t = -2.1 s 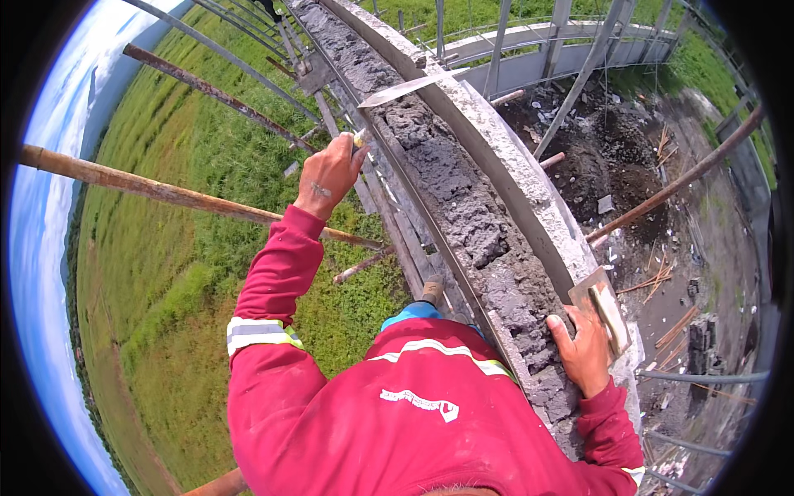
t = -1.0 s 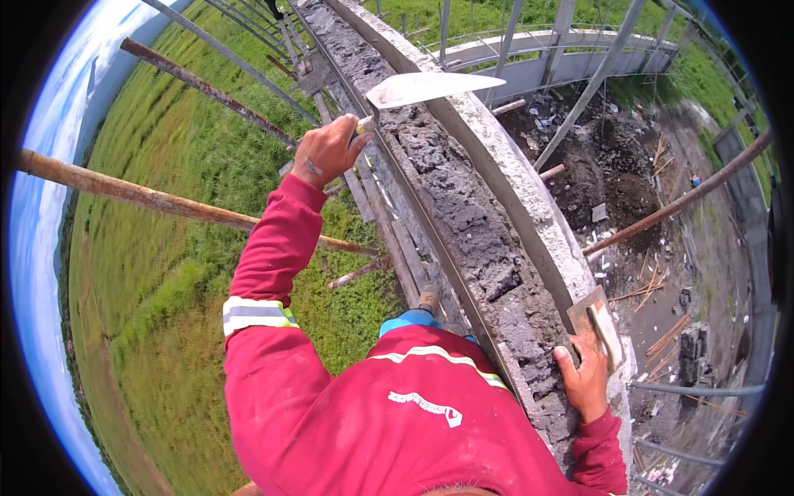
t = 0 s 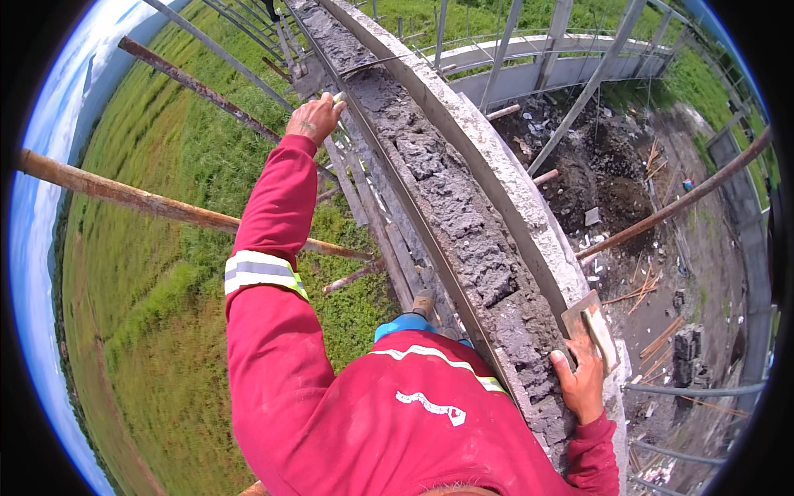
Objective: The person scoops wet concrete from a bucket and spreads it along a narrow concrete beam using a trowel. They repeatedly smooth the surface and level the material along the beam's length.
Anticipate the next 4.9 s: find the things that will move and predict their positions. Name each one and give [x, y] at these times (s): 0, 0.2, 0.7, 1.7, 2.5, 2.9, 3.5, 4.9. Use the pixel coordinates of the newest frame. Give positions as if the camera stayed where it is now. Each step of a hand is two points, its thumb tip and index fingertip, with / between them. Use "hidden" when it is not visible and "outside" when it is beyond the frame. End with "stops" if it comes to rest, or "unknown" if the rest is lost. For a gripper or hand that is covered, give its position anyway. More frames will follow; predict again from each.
pointed steel trowel: [365, 66] [311, 49] [347, 245] [396, 283] [398, 289] [398, 286] [399, 285] [565, 225]
left hand: [344, 103]/[326, 107] [328, 98]/[321, 108] [368, 271]/[374, 278] [413, 302]/[412, 308] [416, 310]/[418, 318] [417, 307]/[418, 315] [417, 307]/[416, 312] [483, 213]/[489, 191]
right hand: [555, 356]/[564, 343] [558, 345]/[565, 325] [523, 282]/[531, 259] [599, 286]/[576, 287] [632, 284]/[615, 285] [637, 288]/[619, 290] [630, 290]/[615, 296] [509, 260]/[527, 273]

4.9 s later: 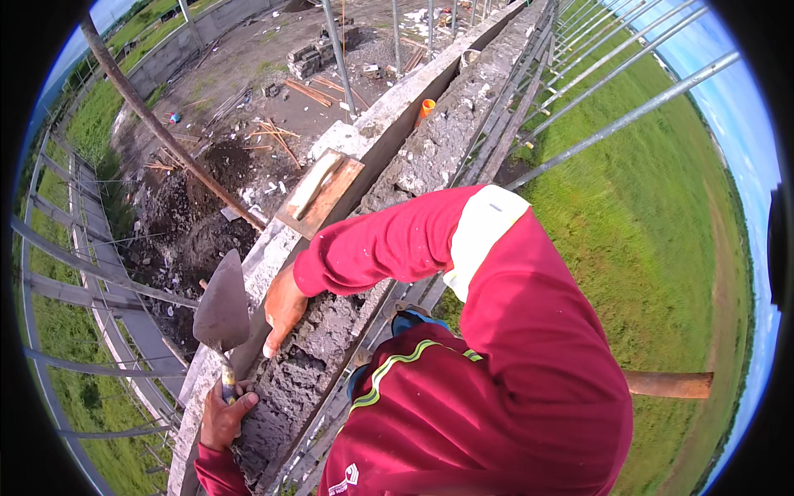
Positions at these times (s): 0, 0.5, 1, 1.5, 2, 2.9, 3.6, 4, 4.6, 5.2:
pointed steel trowel: [223, 312] [227, 318] [223, 315] [222, 319] [223, 318] [216, 325] [172, 359] [225, 488] outside outside
left hand: [257, 399]/[238, 396] [262, 403]/[247, 397] [259, 397]/[243, 379] [258, 401]/[238, 400] [258, 397]/[240, 398] [257, 398]/[243, 397] [242, 413]/[226, 426] outside outside outside
right hand: [278, 362]/[283, 322] [325, 299]/[308, 251] [333, 290]/[315, 243] [471, 146]/[465, 127] [454, 350]/[447, 370] [323, 215]/[332, 239] [316, 314]/[282, 313] [323, 313]/[285, 312] [327, 308]/[288, 305] [327, 304]/[288, 300]

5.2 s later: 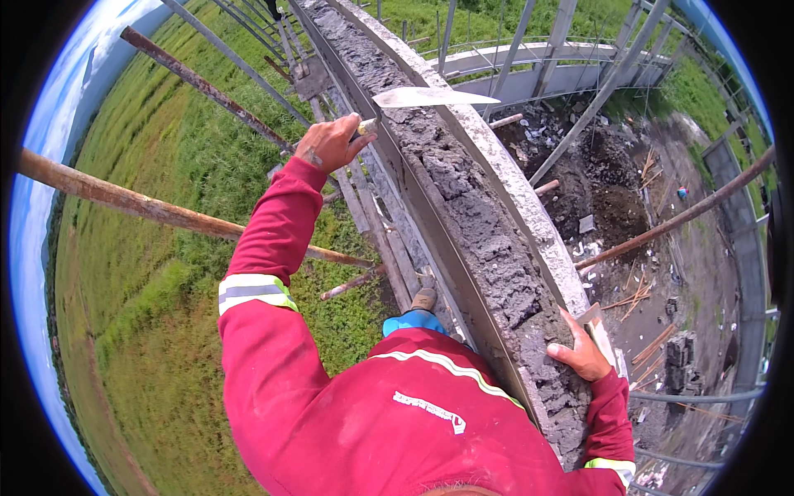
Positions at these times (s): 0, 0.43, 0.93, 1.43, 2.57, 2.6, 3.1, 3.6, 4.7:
pointed steel trowel: [416, 98] [374, 51] [368, 62] [365, 28] [430, 102] [427, 106] [356, 197] [377, 301] [383, 298]
left hand: [372, 136]/[350, 130] [353, 91]/[332, 91] [352, 94]/[333, 92] [351, 74]/[332, 77] [379, 142]/[356, 139] [382, 148]/[361, 143] [378, 238]/[381, 246] [389, 317]/[391, 327] [398, 317]/[392, 323]
right hand: [548, 351]/[558, 308] [547, 353]/[556, 308] [548, 353]/[557, 309] [548, 352]/[558, 308] [550, 350]/[558, 308] [551, 350]/[557, 309] [536, 260]/[534, 239] [535, 255]/[528, 244] [534, 253]/[527, 245]

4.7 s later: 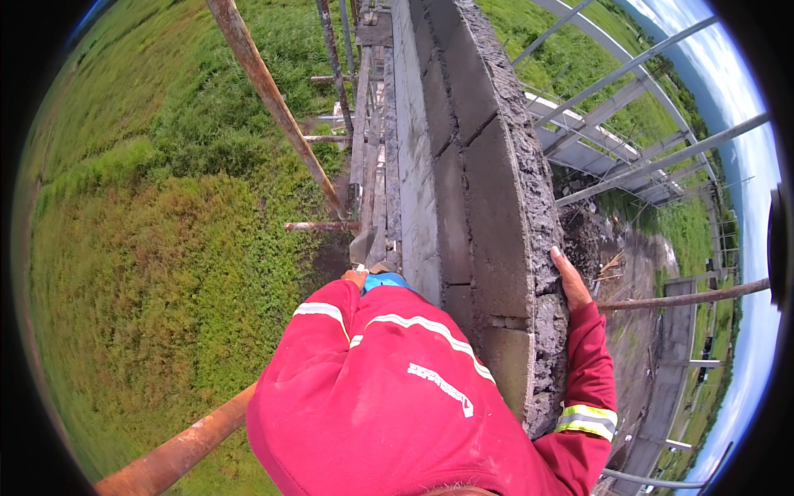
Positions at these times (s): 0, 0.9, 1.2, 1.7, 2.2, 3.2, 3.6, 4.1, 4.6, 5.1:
pointed steel trowel: [361, 247] [360, 251] [363, 252] [354, 251] [352, 122] [312, 80] [305, 97] [304, 108] outside outside
left hand: [369, 271]/[357, 275] [367, 272]/[354, 278] [373, 272]/[362, 280] [365, 273]/[358, 283] [357, 150]/[352, 162] [311, 103]/[310, 113] [304, 118]/[303, 128] [302, 127]/[302, 139] [377, 21]/[370, 26] outside
right hand: [555, 250]/[542, 246] [557, 250]/[541, 248] [567, 252]/[551, 250] [567, 259]/[553, 256] [556, 276]/[550, 270] [561, 159]/[546, 168] [519, 95]/[506, 107] [523, 105]/[512, 113] [512, 99]/[496, 107] [512, 122]/[503, 142]

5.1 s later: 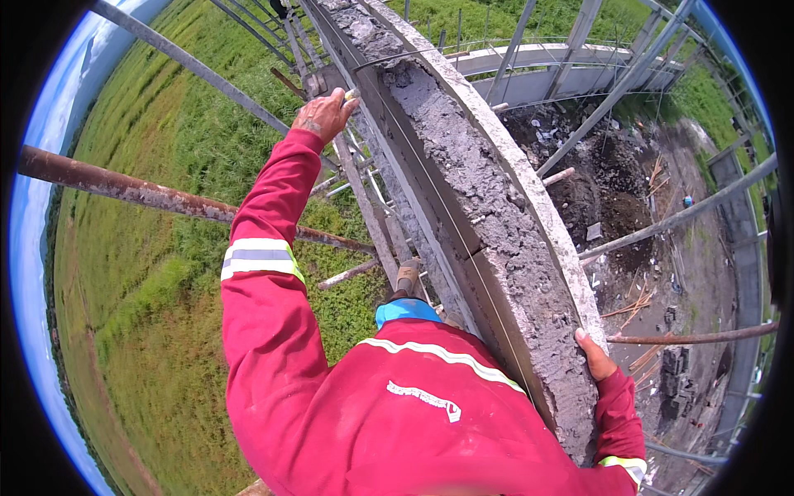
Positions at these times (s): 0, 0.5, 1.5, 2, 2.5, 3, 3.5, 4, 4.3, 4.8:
pointed steel trowel: [377, 62] [433, 82] [431, 76] [392, 31] [382, 46] [400, 19] [369, 24] [390, 23] [559, 101] [602, 170]
left hand: [362, 107]/[343, 104] [379, 113]/[358, 107] [385, 105]/[364, 98] [369, 70]/[348, 75] [366, 73]/[345, 76] [367, 61]/[349, 63] [355, 56]/[337, 65] [373, 71]/[352, 72] [509, 154]/[487, 134] [541, 193]/[529, 171]

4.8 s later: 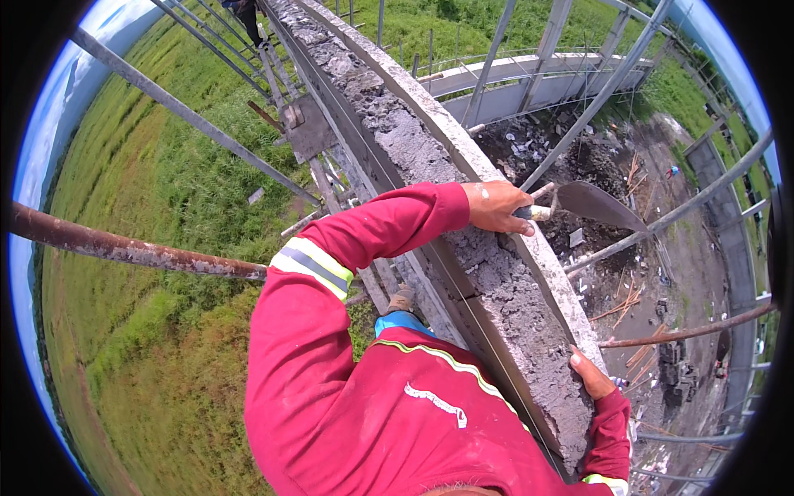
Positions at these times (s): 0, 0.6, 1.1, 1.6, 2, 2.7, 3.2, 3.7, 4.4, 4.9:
pointed steel trowel: [588, 203] [330, 52] [352, 46] [355, 60] [337, 63] [335, 67] [322, 53] [354, 45] [493, 81] [325, 39]
left hand: [530, 232]/[517, 208] [320, 81]/[300, 84] [328, 85]/[309, 84] [328, 97]/[308, 100] [323, 96]/[303, 100] [322, 99]/[303, 105] [315, 81]/[297, 84] [326, 98]/[305, 102] [455, 127]/[434, 115] [355, 82]/[340, 91]
right hand: [574, 357]/[566, 348] [556, 337]/[548, 329] [557, 339]/[546, 328] [555, 338]/[546, 327] [557, 337]/[547, 325] [556, 335]/[548, 326] [557, 336]/[548, 329] [555, 338]/[549, 327] [557, 338]/[548, 331] [562, 341]/[556, 332]

